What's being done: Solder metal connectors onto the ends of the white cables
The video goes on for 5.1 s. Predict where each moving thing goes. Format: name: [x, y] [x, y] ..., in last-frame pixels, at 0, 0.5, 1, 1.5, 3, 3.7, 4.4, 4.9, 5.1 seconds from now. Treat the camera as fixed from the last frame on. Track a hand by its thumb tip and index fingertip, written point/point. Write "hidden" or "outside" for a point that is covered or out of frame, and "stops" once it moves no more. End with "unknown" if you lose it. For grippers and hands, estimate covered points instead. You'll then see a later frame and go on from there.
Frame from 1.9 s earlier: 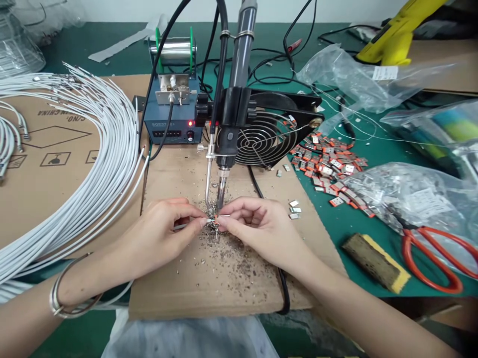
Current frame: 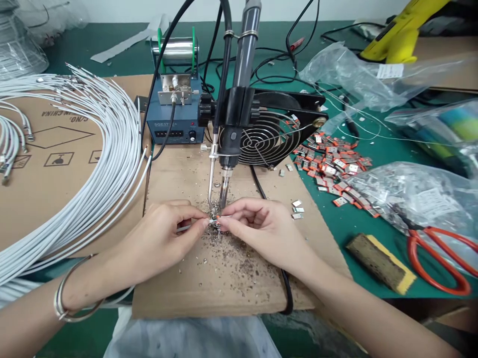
left hand: [206, 222]/[219, 224] [208, 220]/[220, 221] [206, 222]/[221, 225] [204, 220]/[213, 229] [205, 223]/[213, 232] [208, 222]/[212, 229] stops
right hand: [216, 222]/[218, 218] [222, 221]/[221, 216] [223, 224]/[222, 217] [222, 222]/[221, 216] [223, 223]/[222, 218] [224, 219]/[222, 214] [225, 213]/[224, 208] stops

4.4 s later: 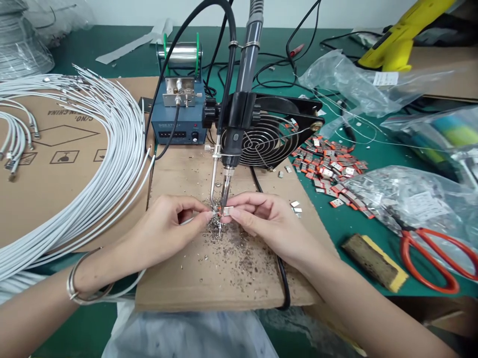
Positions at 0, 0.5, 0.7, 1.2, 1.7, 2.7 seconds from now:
white cable: [187, 221] [187, 221] [186, 221] [187, 225] [189, 228] [214, 349]
orange and silver USB connector: [227, 211] [226, 210] [226, 210] [227, 213] [225, 218] [269, 351]
left hand: [210, 214]/[213, 223] [210, 215]/[213, 223] [209, 215]/[213, 223] [212, 218]/[215, 226] [210, 224]/[213, 233] [238, 348]/[253, 356]
right hand: [226, 210]/[225, 206] [227, 212]/[226, 205] [227, 211]/[225, 206] [228, 212]/[226, 209] [227, 220]/[225, 216] [271, 353]/[263, 346]

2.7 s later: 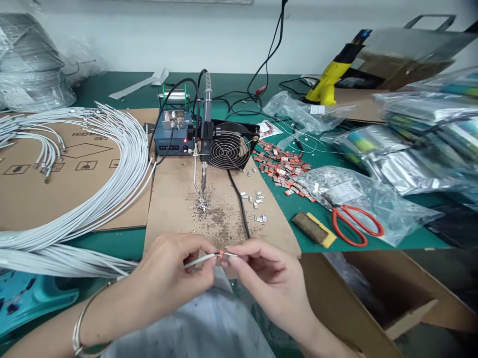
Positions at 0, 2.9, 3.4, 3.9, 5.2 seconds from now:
white cable: hidden hidden [121, 187] [181, 243] [178, 253]
left hand: [211, 259]/[221, 266] [188, 153]/[187, 147] [127, 192]/[124, 201] [180, 241]/[177, 263] [170, 252]/[178, 268]

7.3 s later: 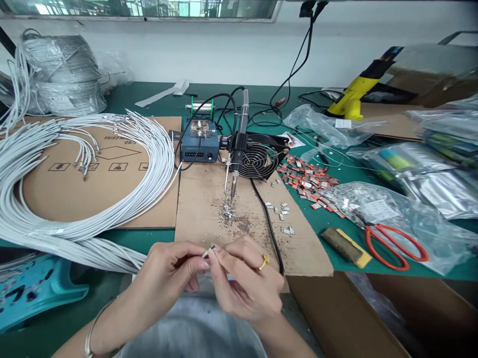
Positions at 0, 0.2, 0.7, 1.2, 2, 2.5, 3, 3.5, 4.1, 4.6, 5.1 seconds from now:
white cable: [206, 254] [206, 262] [211, 264] [212, 250] hidden hidden hidden [225, 206] stops
orange and silver USB connector: hidden hidden hidden hidden [320, 201] [292, 202] [259, 204] [235, 203] stops
left hand: [206, 258]/[214, 269] [201, 259]/[206, 281] [210, 260]/[201, 291] [208, 253]/[216, 261] unknown
right hand: [216, 259]/[208, 266] [231, 260]/[235, 260] [211, 265]/[216, 271] [219, 252]/[221, 251] [328, 202]/[322, 201] [315, 196]/[316, 195] [266, 209]/[256, 206] [233, 202]/[232, 202] [236, 200]/[235, 203] stops

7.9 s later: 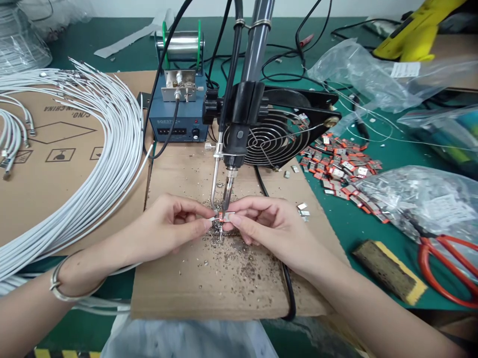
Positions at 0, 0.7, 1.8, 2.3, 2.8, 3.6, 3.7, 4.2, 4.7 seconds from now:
white cable: [211, 220] [213, 221] [212, 221] [213, 220] [212, 221] [213, 223] [213, 223] [212, 222] [222, 269]
orange and silver USB connector: [227, 217] [228, 218] [226, 217] [228, 218] [228, 219] [229, 220] [230, 220] [227, 220] [247, 273]
left hand: [218, 223]/[220, 226] [214, 224]/[218, 228] [215, 220]/[218, 229] [216, 219]/[218, 229] [213, 221]/[217, 229] [215, 222]/[219, 231] [215, 223]/[219, 231] [214, 223]/[216, 233] [223, 274]/[221, 285]
right hand: [226, 218]/[225, 213] [226, 218]/[225, 214] [226, 218]/[225, 214] [227, 218]/[226, 214] [227, 219]/[227, 215] [229, 220]/[227, 217] [228, 222]/[227, 218] [226, 222]/[226, 219] [246, 276]/[243, 266]

